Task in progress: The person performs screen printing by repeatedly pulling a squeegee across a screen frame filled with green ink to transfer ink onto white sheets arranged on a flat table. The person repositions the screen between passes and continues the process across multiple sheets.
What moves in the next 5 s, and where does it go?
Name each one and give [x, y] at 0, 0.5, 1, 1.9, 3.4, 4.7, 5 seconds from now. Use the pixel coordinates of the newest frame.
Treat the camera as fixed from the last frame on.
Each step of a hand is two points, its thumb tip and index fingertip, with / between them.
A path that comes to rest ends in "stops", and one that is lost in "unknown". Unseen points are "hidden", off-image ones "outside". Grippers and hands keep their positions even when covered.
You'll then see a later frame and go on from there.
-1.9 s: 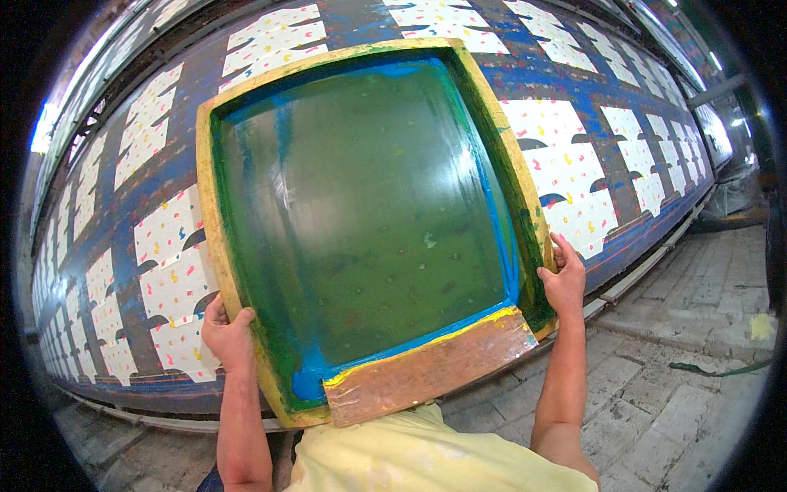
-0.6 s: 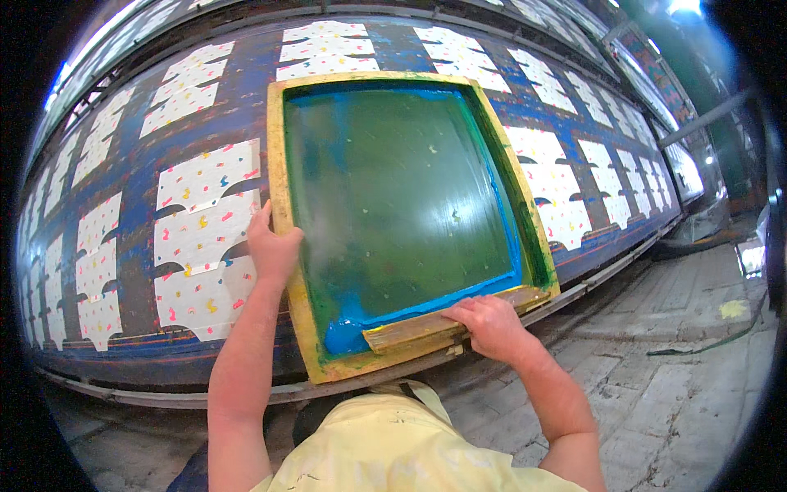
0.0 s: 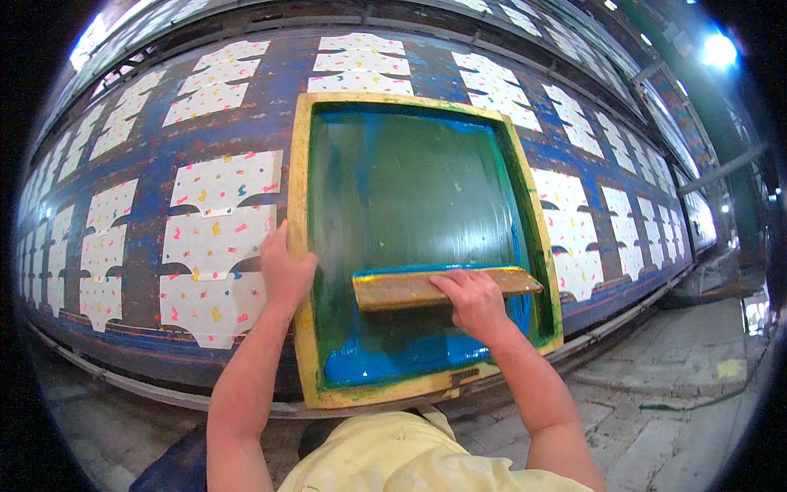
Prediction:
wooden screen frame with green mesh: [418, 236] [409, 223] [410, 215] [423, 238] [441, 232] [565, 233] [539, 236]
wooden squeegee: [445, 287] [430, 143] [429, 120] [450, 339] [574, 323] stops
left hand: [306, 254]/[284, 222] [299, 257]/[279, 237] [298, 260]/[280, 237] [302, 242]/[281, 225] [280, 264]/[265, 261] [485, 250]/[476, 246] [483, 254]/[468, 246]
right hand: [457, 301]/[437, 279] [432, 144]/[416, 132] [435, 122]/[424, 116] [455, 357]/[444, 341] [538, 284]/[548, 256] [609, 270]/[613, 253] [607, 303]/[609, 284]

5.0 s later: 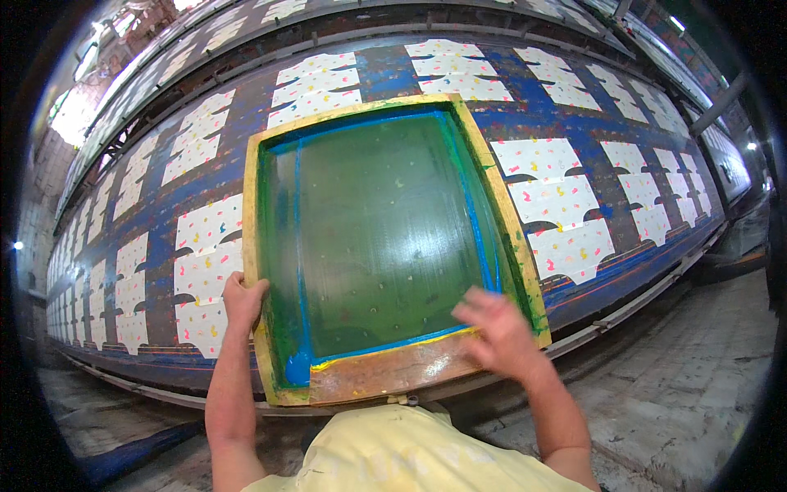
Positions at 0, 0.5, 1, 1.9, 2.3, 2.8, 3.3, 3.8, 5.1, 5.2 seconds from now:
wooden screen frame with green mesh: [381, 242] [379, 246] [367, 240] [345, 239] [357, 238] [373, 241] [377, 239] [383, 228] [464, 210] [487, 206]
wooden squeegee: [408, 367] [412, 349] [410, 351] [362, 123] [360, 123] [378, 245] [387, 371] [557, 311] stops
left hand: [263, 284]/[251, 279] [269, 276]/[258, 254] [272, 275]/[260, 257] [271, 277]/[251, 266] [267, 281]/[249, 268] [267, 269]/[250, 260] [268, 261]/[254, 261] [256, 259]/[241, 271] [309, 252]/[298, 253] [336, 247]/[324, 248]
right hand: [472, 338]/[467, 309] [418, 364]/[395, 349] [423, 363]/[396, 347] [381, 122]/[362, 116] [375, 127]/[369, 122] [398, 245]/[387, 237] [404, 368]/[397, 348] [491, 323]/[492, 300] [576, 232]/[579, 204] [589, 232]/[592, 206]

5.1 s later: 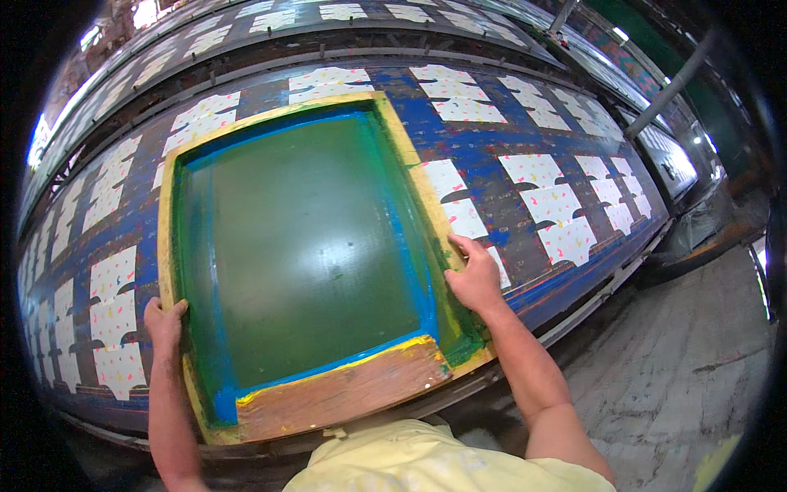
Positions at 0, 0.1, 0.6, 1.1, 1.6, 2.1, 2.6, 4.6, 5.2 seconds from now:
wooden screen frame with green mesh: [307, 258] [335, 251] [414, 239] [406, 249] [415, 249] [421, 248] [416, 242] [412, 248] [469, 219]
wooden squeegee: [344, 390] [344, 390] [344, 390] [344, 390] [494, 341] [493, 356] [460, 289] [466, 354] [480, 328]
left hand: [181, 305]/[173, 305] [201, 300]/[192, 301] [280, 287]/[265, 292] [294, 287]/[277, 292] [302, 276]/[282, 250] [310, 276]/[289, 249] [307, 284]/[283, 256] [296, 283]/[279, 277] [310, 248]/[300, 239]
right hand: [451, 269]/[453, 236] [473, 265]/[476, 235] [527, 257]/[529, 230] [527, 278]/[529, 250] [490, 343]/[468, 332] [496, 345]/[473, 337] [469, 302]/[446, 287] [477, 357]/[473, 336] [556, 251]/[560, 226]

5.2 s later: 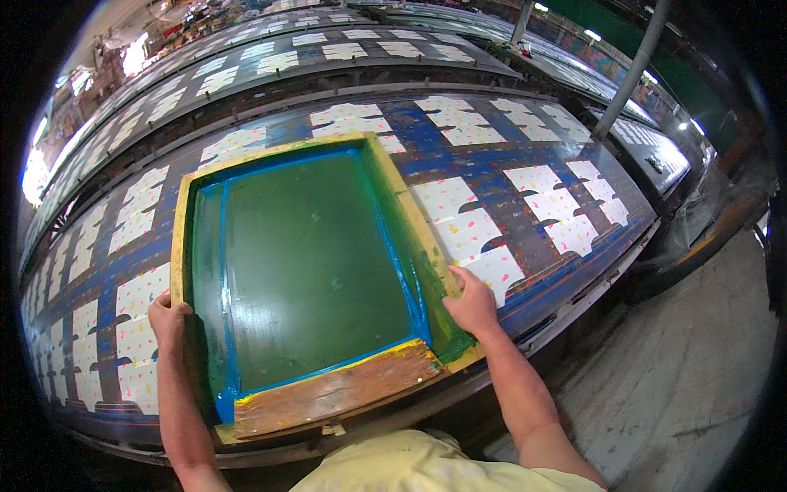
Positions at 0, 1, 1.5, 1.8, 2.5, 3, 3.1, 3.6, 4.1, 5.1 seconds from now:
wooden screen frame with green mesh: [314, 277] [447, 241] [441, 255] [444, 255] [446, 257] [442, 250] [439, 247] [425, 249] [433, 258] [441, 244]
wooden squeegee: [338, 391] [338, 391] [491, 348] [495, 322] [505, 332] [452, 247] [439, 225] [405, 162] [438, 211] [496, 328]
left hand: [187, 309]/[183, 301] [341, 292]/[326, 284] [346, 299]/[323, 280] [355, 294]/[326, 275] [359, 288]/[330, 269] [355, 292]/[329, 277] [353, 293]/[329, 280] [357, 290]/[335, 289] stops
right hand: [447, 299]/[453, 267] [550, 268]/[550, 245] [535, 335]/[517, 318] [514, 318]/[493, 314] [523, 331]/[501, 324] [467, 245]/[449, 239] [451, 223]/[435, 218] [419, 158]/[401, 153] [454, 205]/[439, 205] [548, 266]/[550, 244]

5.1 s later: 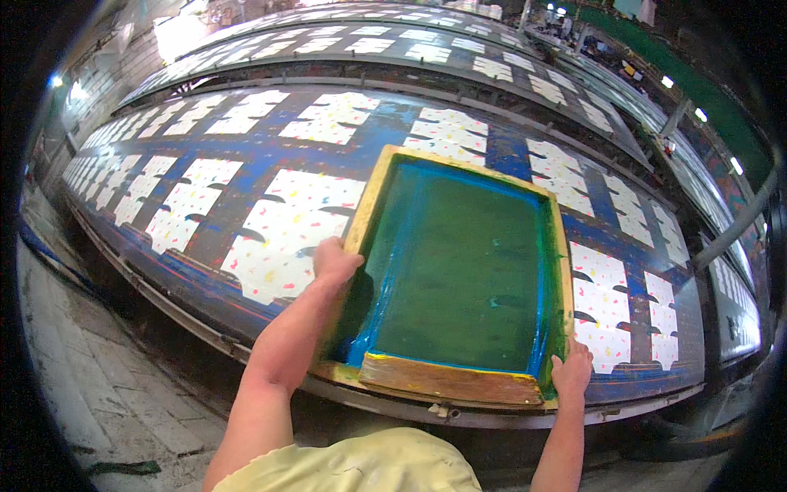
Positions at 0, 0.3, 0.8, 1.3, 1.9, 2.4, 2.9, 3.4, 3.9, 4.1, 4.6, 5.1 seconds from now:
wooden screen frame with green mesh: [455, 271] [474, 271] [566, 295] [592, 309] [575, 314] [584, 313] [588, 315] [587, 312] [579, 307] [579, 304] [581, 303] [584, 309]
wooden squeegee: [451, 381] [451, 381] [451, 381] [451, 381] [451, 381] [590, 389] [599, 394] [587, 394] [589, 267] [587, 235] [591, 239] [593, 352]
left hand: [357, 258]/[347, 249] [352, 235]/[349, 229] [454, 270]/[448, 260] [515, 298]/[506, 286] [507, 305]/[499, 290] [514, 311]/[501, 281] [517, 312]/[503, 283] [516, 316]/[506, 284] [508, 326]/[499, 292] [512, 326]/[506, 292] [514, 323]/[508, 291] [513, 313]/[504, 287]
right hand: [552, 359]/[568, 338] [559, 359]/[575, 336] [621, 362]/[631, 345] [636, 370]/[645, 357] [630, 390]/[637, 369] [609, 391]/[602, 378] [609, 400]/[604, 386] [602, 398]/[597, 384] [600, 269]/[592, 261] [596, 237]/[587, 229] [600, 243]/[593, 237] [607, 354]/[599, 346]

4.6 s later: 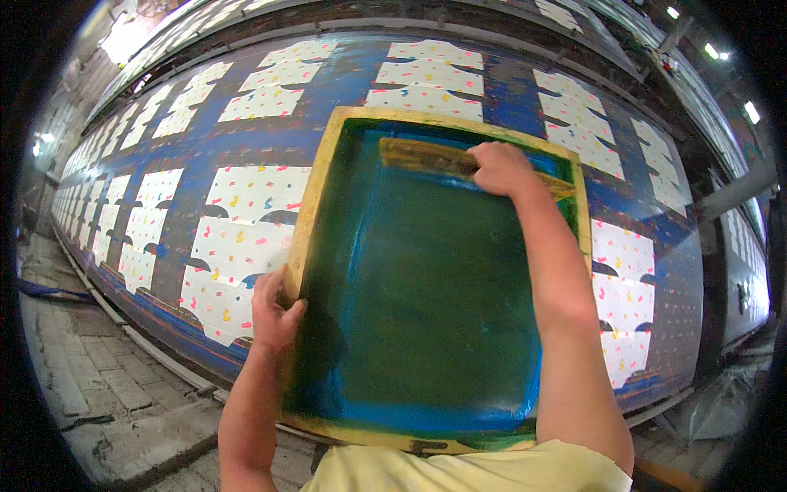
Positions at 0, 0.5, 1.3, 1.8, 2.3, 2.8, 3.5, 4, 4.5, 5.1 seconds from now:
wooden screen frame with green mesh: [440, 273] [446, 283] [455, 294] [537, 264] [613, 304] [616, 311] [597, 309] [614, 322] [612, 315] [600, 309]
wooden squeegee: [477, 166] [450, 352] [428, 394] [428, 394] [428, 394] [428, 394] [572, 398] [603, 396] [599, 399] [608, 237]
left hand: [300, 305]/[285, 265] [304, 290]/[290, 258] [294, 265]/[286, 248] [286, 200]/[287, 181] [493, 307]/[486, 285] [511, 318]/[502, 301] [514, 313]/[504, 280] [537, 319]/[536, 288] [528, 314]/[517, 280] [530, 319]/[514, 295]
right hand: [482, 173]/[472, 164] [458, 370]/[443, 353] [558, 374]/[585, 349] [600, 365]/[622, 338] [655, 362]/[668, 342] [654, 363]/[666, 343] [620, 418]/[618, 403] [617, 410]/[610, 399] [611, 415]/[607, 402] [629, 248]/[619, 236]

